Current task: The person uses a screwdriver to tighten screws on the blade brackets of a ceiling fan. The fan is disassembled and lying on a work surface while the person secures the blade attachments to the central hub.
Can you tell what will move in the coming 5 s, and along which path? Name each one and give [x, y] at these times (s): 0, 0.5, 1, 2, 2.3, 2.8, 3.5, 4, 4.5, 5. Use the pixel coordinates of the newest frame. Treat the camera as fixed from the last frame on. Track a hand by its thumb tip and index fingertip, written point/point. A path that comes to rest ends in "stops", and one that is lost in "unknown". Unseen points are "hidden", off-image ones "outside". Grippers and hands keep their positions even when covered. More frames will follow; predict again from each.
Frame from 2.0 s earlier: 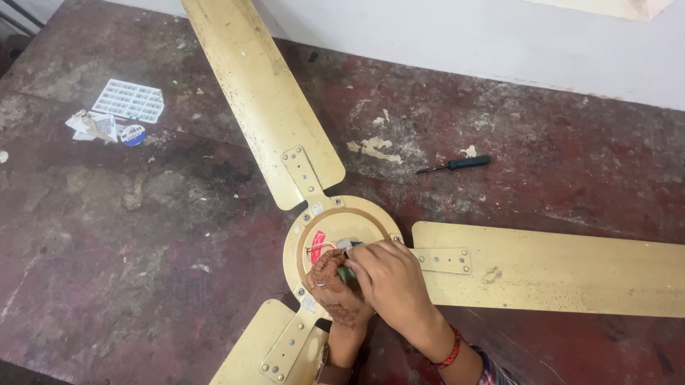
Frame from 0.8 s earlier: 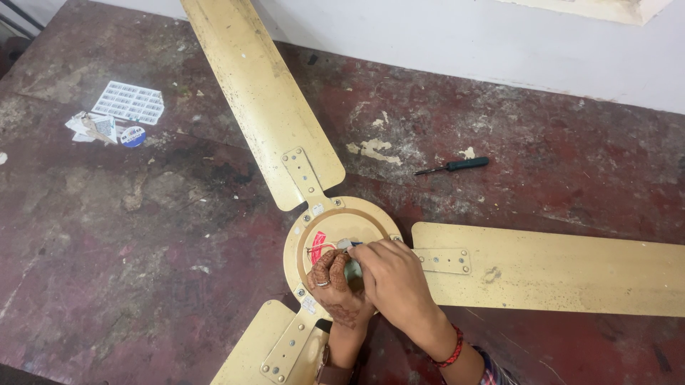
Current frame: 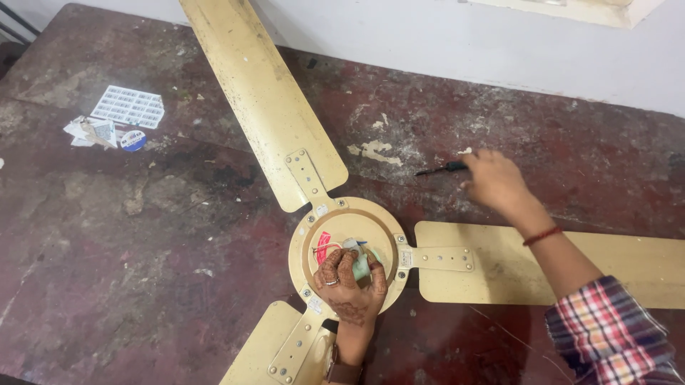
dark-handled screwdriver: [452, 167] [452, 168] [477, 195] [430, 216] [427, 221] [426, 221] [427, 222] [423, 224] [425, 222] [424, 219]
left hand: [369, 259]/[353, 250] [369, 257]/[351, 249] [367, 258]/[351, 250] [413, 274]/[394, 253] [422, 278]/[409, 249] [431, 288]/[426, 271] [451, 320]/[457, 301] stops
right hand: [461, 188]/[462, 159] [469, 177]/[471, 162] [486, 183]/[490, 182] [423, 209]/[434, 207] [421, 217]/[429, 215] [422, 217]/[431, 215] [425, 219]/[434, 216] [420, 225]/[429, 221] [424, 222]/[433, 217] [419, 226]/[432, 206]

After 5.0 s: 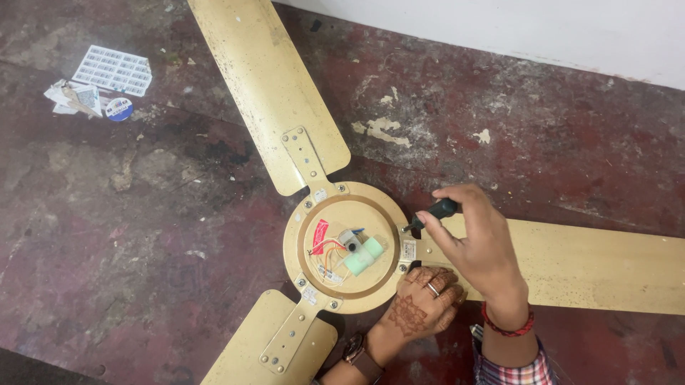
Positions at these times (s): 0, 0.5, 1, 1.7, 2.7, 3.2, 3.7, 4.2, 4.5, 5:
dark-handled screwdriver: [428, 216] [425, 223] [424, 225] [427, 223] [426, 220] [427, 220] [415, 222] [421, 224] stops
right hand: [422, 218]/[437, 196] [420, 232]/[425, 205] [424, 233]/[417, 198] [425, 227]/[439, 206] [436, 221]/[437, 204] [458, 227]/[443, 209] [418, 232]/[423, 211] [440, 228]/[427, 216] [440, 233]/[434, 211] [435, 230]/[434, 211]

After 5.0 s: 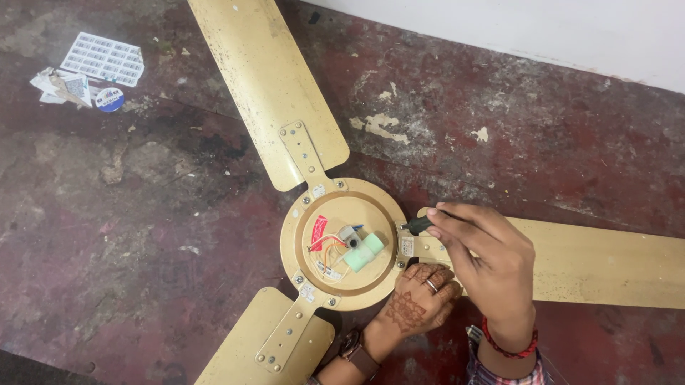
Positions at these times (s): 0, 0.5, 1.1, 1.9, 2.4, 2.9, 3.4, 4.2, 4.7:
dark-handled screwdriver: [422, 224] [434, 220] [430, 223] [422, 224] [441, 223] [439, 231] [441, 233] [431, 221] [436, 227]
left hand: [450, 302]/[455, 287] [451, 303]/[456, 287] [452, 303]/[458, 289] [459, 304]/[453, 300] [431, 234]/[450, 196] [427, 238]/[447, 212] [426, 244]/[443, 218] [438, 233]/[433, 206] [422, 237]/[439, 203]
right hand: [434, 230]/[433, 211] [450, 224]/[458, 202] [450, 228]/[447, 213] [431, 233]/[440, 216] [446, 233]/[450, 215] [440, 243]/[451, 226] [435, 245]/[457, 229] [445, 234]/[450, 219] [438, 240]/[446, 217]

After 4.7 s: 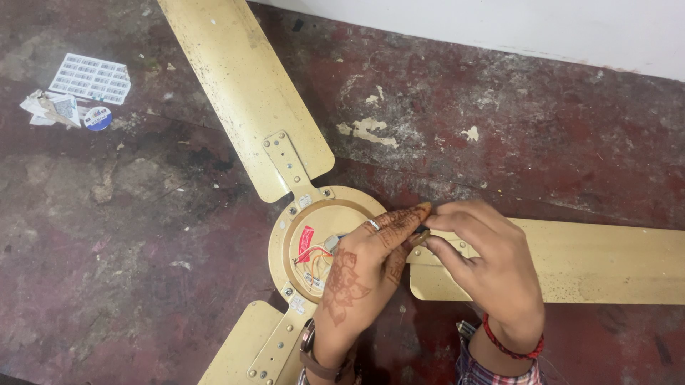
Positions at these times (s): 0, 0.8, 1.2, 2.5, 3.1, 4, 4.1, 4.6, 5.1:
dark-handled screwdriver: [421, 230] [417, 226] [407, 233] [421, 228] [412, 229] stops
left hand: [407, 240]/[422, 206] [431, 232]/[419, 199] [433, 233]/[410, 216] [431, 242]/[418, 194] [422, 241]/[418, 201] [420, 241]/[414, 211] [422, 242]/[416, 209] [414, 238]/[419, 212] [419, 245]/[413, 216]
right hand: [424, 242]/[431, 219] [436, 237]/[428, 211] [431, 240]/[417, 222] [435, 241]/[433, 213] [428, 233]/[426, 224] [423, 240]/[419, 223] [426, 238]/[421, 224] [425, 238]/[426, 225] [427, 240]/[425, 229]

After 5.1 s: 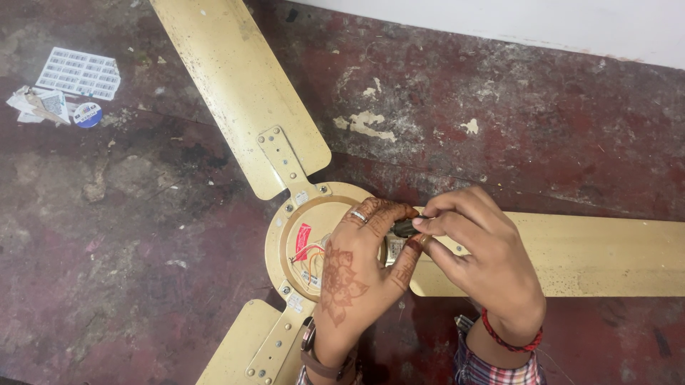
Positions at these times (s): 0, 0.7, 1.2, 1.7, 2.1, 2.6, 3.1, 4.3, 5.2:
dark-handled screwdriver: [405, 228] [412, 225] [412, 224] [411, 221] [412, 222] [411, 220] [411, 218] [408, 216] [407, 212]
left hand: [417, 242]/[410, 212] [419, 236]/[418, 204] [421, 237]/[413, 211] [416, 233]/[410, 194] [419, 234]/[412, 198] [418, 232]/[411, 194] [415, 232]/[413, 192] [412, 227]/[408, 192] [410, 228]/[407, 180]
right hand: [425, 235]/[423, 224] [422, 237]/[430, 201] [426, 234]/[430, 206] [426, 233]/[426, 206] [420, 235]/[422, 204] [421, 232]/[427, 195] [422, 231]/[430, 192] [421, 229]/[423, 197] [416, 233]/[417, 193]

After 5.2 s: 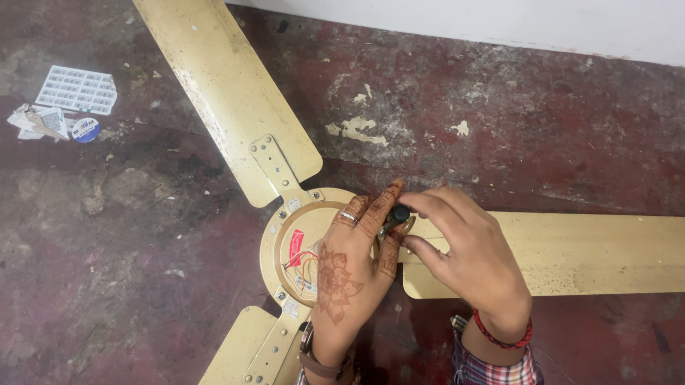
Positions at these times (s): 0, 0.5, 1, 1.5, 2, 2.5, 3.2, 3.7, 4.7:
left hand: [399, 233]/[394, 186] [405, 232]/[396, 210] [403, 237]/[398, 201] [406, 234]/[398, 204] [406, 236]/[400, 205] [404, 238]/[398, 208] [404, 237]/[396, 209] [402, 239]/[395, 207] [402, 236]/[400, 201]
right hand: [406, 238]/[406, 199] [432, 221]/[413, 197] [408, 226]/[416, 209] [404, 229]/[416, 209] [401, 229]/[415, 208] [398, 231]/[415, 209] [398, 234]/[416, 214] [400, 232]/[414, 209] [404, 226]/[410, 204]

